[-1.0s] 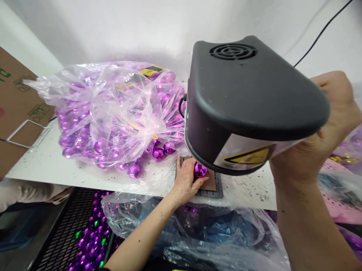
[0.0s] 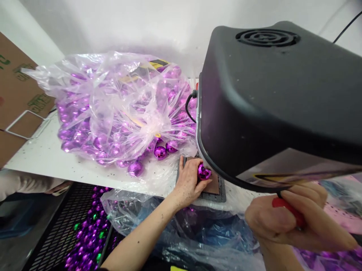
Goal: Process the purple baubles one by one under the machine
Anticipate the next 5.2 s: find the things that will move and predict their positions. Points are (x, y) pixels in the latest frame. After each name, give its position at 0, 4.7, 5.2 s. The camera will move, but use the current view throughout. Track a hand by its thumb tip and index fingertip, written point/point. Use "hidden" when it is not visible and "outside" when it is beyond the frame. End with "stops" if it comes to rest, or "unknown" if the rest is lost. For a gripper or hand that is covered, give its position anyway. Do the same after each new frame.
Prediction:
purple bauble: (160, 152) (160, 152) (157, 145)
left hand: (209, 179)/(208, 162) (97, 201)/(84, 181) (170, 154)/(171, 142)

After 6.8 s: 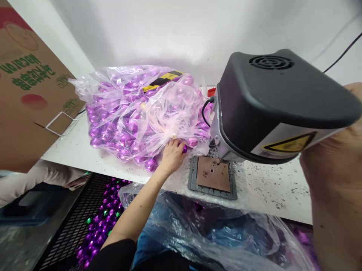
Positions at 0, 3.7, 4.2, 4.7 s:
purple bauble: (183, 148) (204, 203) hidden hidden
purple bauble: (192, 142) (192, 142) (196, 152) (202, 166)
left hand: (185, 152)/(186, 144) (210, 208)/(210, 181) unknown

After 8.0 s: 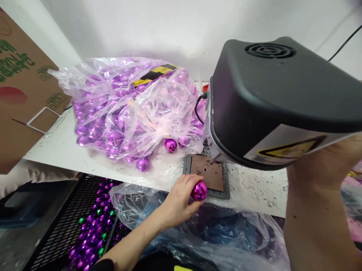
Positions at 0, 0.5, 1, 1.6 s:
purple bauble: (184, 141) (184, 141) (184, 141) (189, 162)
left hand: (202, 200)/(205, 179) (173, 149)/(177, 141) (134, 177)/(134, 167) (189, 153)/(192, 154)

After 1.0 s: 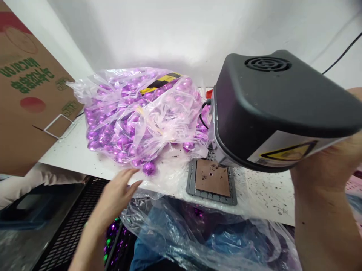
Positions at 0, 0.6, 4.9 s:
purple bauble: (188, 145) (194, 166) hidden
purple bauble: (149, 168) (149, 168) (166, 167)
left hand: (141, 180)/(140, 170) (195, 157)/(197, 158) (173, 171)/(171, 159)

